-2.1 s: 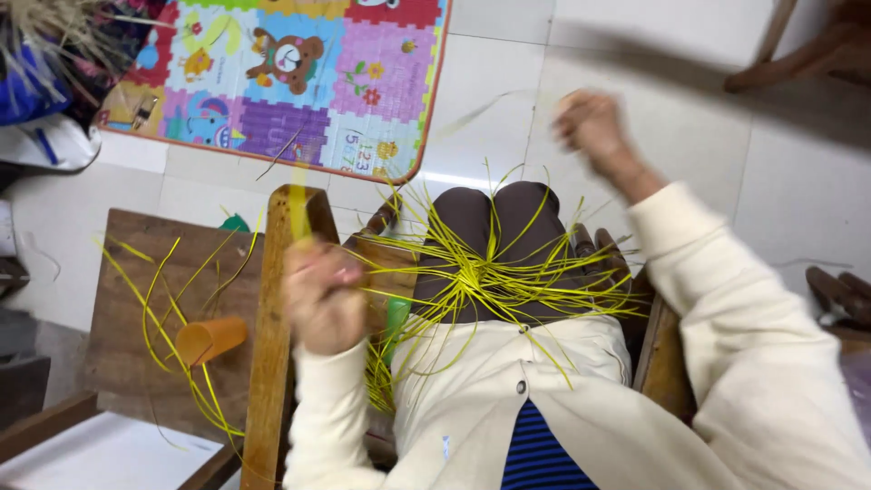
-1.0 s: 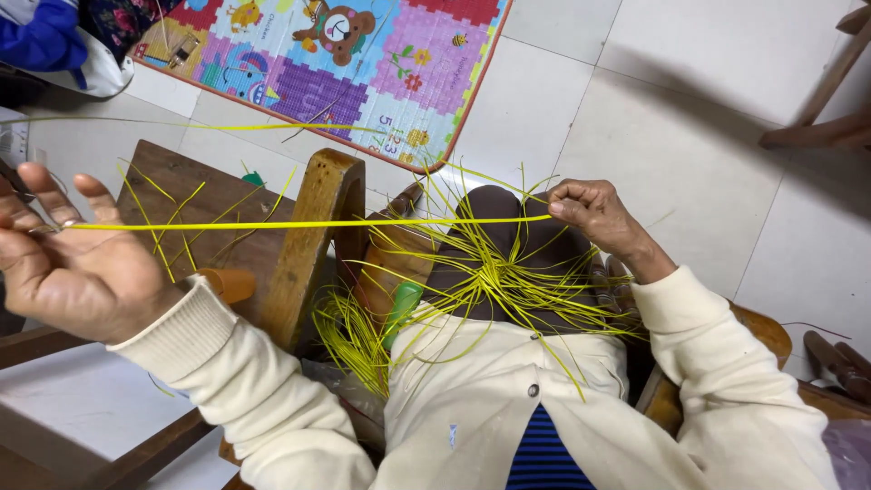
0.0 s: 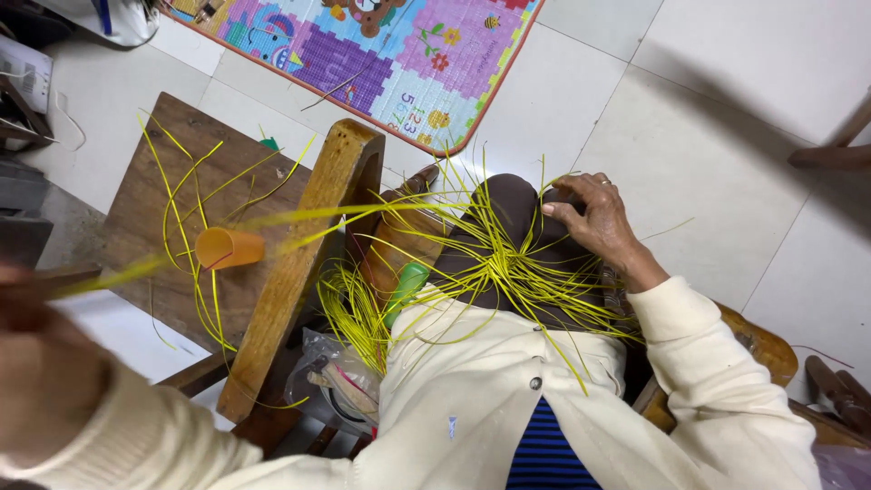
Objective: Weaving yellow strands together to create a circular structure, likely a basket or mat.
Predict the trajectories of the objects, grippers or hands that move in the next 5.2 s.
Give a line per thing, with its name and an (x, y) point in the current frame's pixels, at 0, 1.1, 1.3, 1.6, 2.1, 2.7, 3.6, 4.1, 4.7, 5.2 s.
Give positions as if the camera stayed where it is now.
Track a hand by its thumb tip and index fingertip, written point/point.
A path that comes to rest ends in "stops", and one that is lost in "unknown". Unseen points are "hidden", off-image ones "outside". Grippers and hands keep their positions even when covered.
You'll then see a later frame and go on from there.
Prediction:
long yellow strand: (259, 222) (457, 226) (427, 232) (386, 300) hidden hidden hidden hidden hidden hidden
bundle of loose yellow strands: (354, 320) (354, 320) (354, 320) (354, 320) (354, 320) (333, 314) (302, 322) (314, 317) stops
left hand: (30, 249)/outside (431, 269)/(450, 276) (365, 322)/(369, 325) (362, 393)/(362, 391) (376, 456)/(379, 455) (359, 307)/(336, 307) (393, 303)/(382, 282) (389, 301)/(386, 287) (387, 299)/(389, 290) (388, 300)/(391, 293)
right hand: (544, 207)/(553, 187) (469, 192)/(460, 197) (442, 189)/(436, 195) (405, 263)/(396, 251) (422, 236)/(416, 227) (437, 217)/(435, 211) (379, 283)/(367, 270) (388, 294)/(384, 286) (385, 293)/(387, 290) (383, 301)/(380, 296)

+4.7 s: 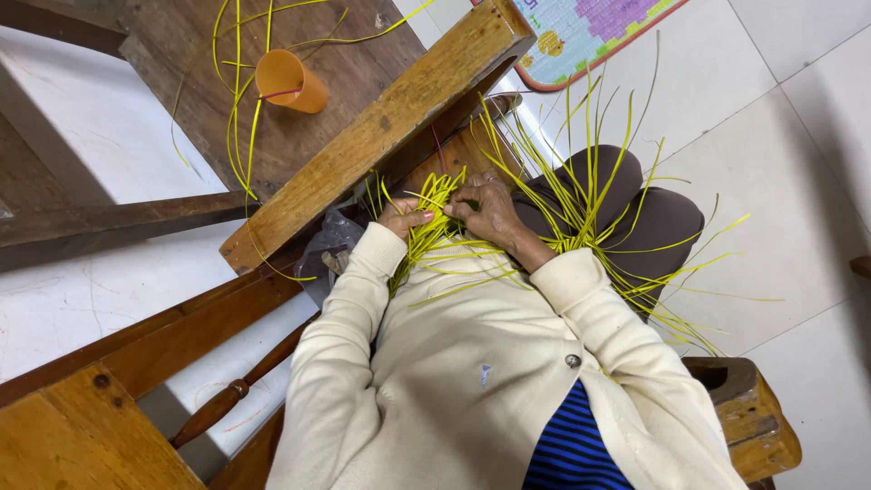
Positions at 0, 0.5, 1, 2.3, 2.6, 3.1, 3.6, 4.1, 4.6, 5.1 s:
bundle of loose yellow strands: (430, 215) (430, 216) (431, 218) (435, 212) (437, 215) (435, 216) (433, 218) (433, 213) (404, 201) (388, 171)
long yellow strand: hidden hidden hidden hidden hidden hidden hidden (460, 206) (568, 229) (778, 273)
left hand: (435, 212)/(438, 203) (434, 213)/(437, 207) (433, 214)/(438, 203) (441, 215)/(440, 202) (443, 217)/(441, 204) (434, 201)/(433, 200) (431, 201)/(431, 200) (426, 210)/(415, 205) (403, 214)/(391, 209) (445, 193)/(430, 177)
right hand: (446, 208)/(449, 206) (442, 216)/(442, 210) (443, 221)/(446, 214) (450, 208)/(449, 201) (451, 210)/(451, 211) (456, 208)/(449, 201) (453, 209)/(446, 215) (471, 187)/(465, 186) unknown

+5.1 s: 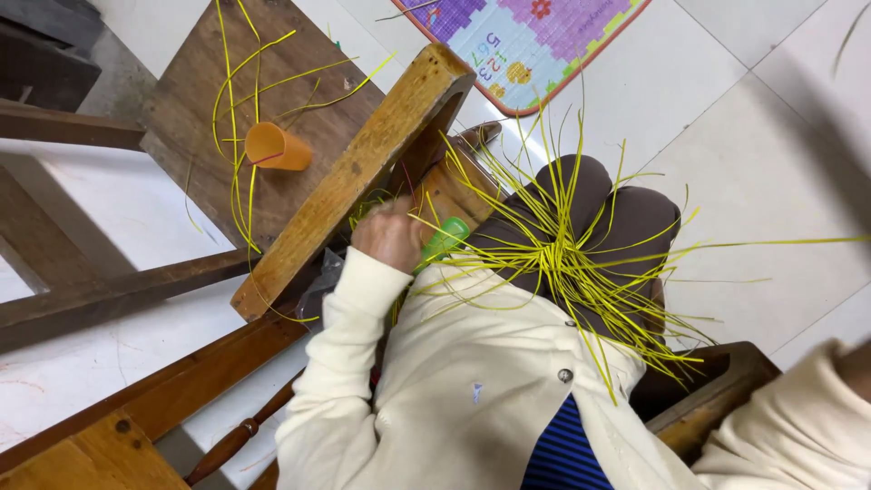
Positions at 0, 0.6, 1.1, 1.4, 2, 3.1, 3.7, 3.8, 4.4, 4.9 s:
bundle of loose yellow strands: (378, 211) (413, 251) stops
long yellow strand: (721, 244) (588, 244) (654, 181) (705, 191) (782, 226) (826, 243) (567, 125) (627, 104) (664, 185) (671, 168)
left hand: (420, 222)/(406, 210) (568, 245)/(588, 236) (496, 204)/(506, 202) (463, 209)/(467, 203) (553, 239)/(557, 246) (287, 99)/(279, 109) (465, 111)/(464, 112) (392, 68)/(393, 69) (655, 177)/(678, 159) (628, 155)/(629, 158)
right hand: (745, 241)/(752, 253) (597, 240)/(589, 240) (836, 176)/(832, 171) outside (597, 229)/(586, 223) outside (710, 168)/(698, 169) (752, 154)/(747, 154) (671, 187)/(666, 187) (704, 186)/(696, 185)

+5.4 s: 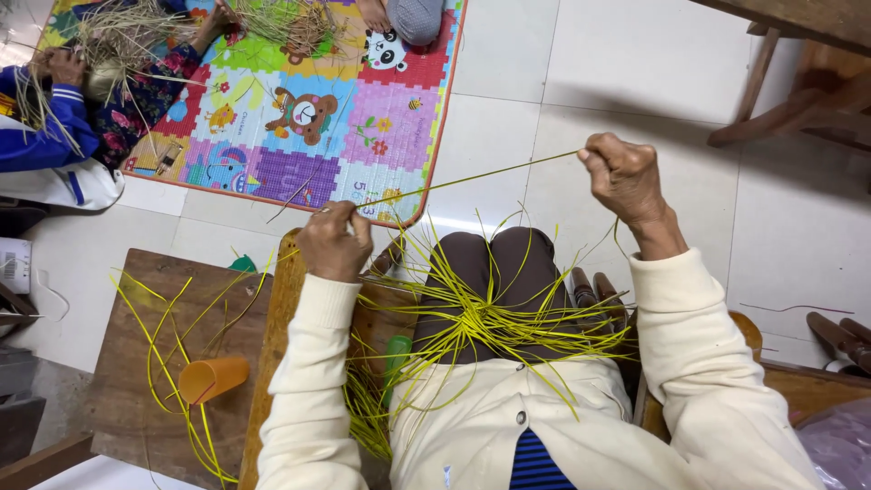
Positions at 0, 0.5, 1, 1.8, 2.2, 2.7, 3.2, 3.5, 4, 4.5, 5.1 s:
long yellow strand: (470, 178) (501, 91) (458, 269) (525, 211) (499, 223) (414, 173) (443, 193) (494, 156) (470, 262) (463, 251) (367, 218)
left hand: (353, 216)/(356, 216) (325, 255)/(334, 250) (445, 277)/(452, 275) (284, 308)/(295, 299) (142, 304)/(150, 300) (436, 192)/(436, 186) (294, 217)/(323, 216) (406, 245)/(425, 253) (457, 270)/(464, 265) (437, 249)/(451, 250) (207, 226)/(216, 227)
right hand: (580, 150)/(585, 155) (644, 132)/(650, 109) (466, 268)/(461, 269) (668, 163)/(667, 168) (764, 159)/(767, 170) (494, 195)/(491, 202) (542, 163)/(539, 166) (582, 161)/(585, 145) (478, 252)/(472, 259) (478, 253)/(468, 258) (500, 217)/(498, 222)

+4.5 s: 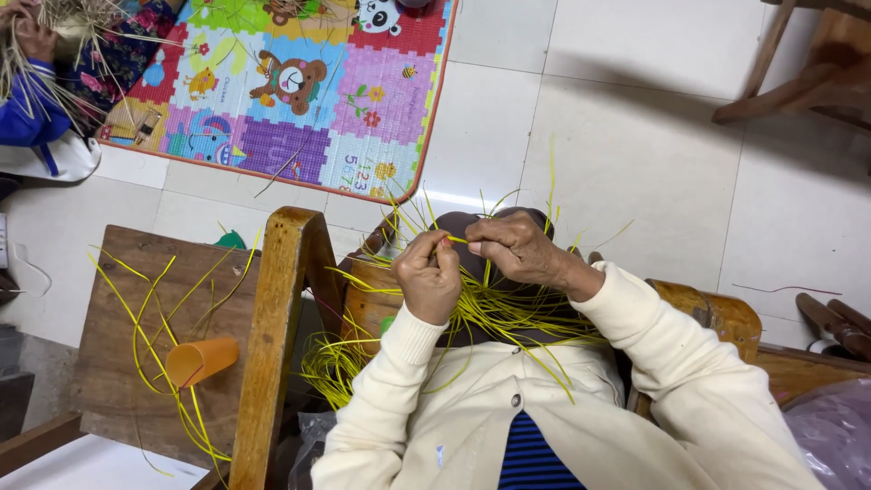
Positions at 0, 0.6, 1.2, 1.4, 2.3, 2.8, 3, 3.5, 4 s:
long yellow strand: (457, 240) (355, 205) (70, 345) (135, 310) (277, 308) (278, 334) (281, 336) (308, 352) (312, 340)
left hand: (430, 237)/(444, 238) (179, 217)/(189, 217) outside/(28, 484) (160, 474)/(173, 415) (155, 444)/(154, 443) (70, 469)/(72, 459) (86, 455)/(76, 451) (152, 357)/(148, 350) (449, 303)/(451, 294)
right hand: (472, 242)/(463, 246) (496, 203)/(494, 207) (504, 199)/(502, 204) (502, 198)/(501, 203) (500, 213)/(497, 216) (498, 210)/(501, 216) (506, 206)/(502, 210) (491, 227)/(480, 227) (453, 286)/(449, 291)

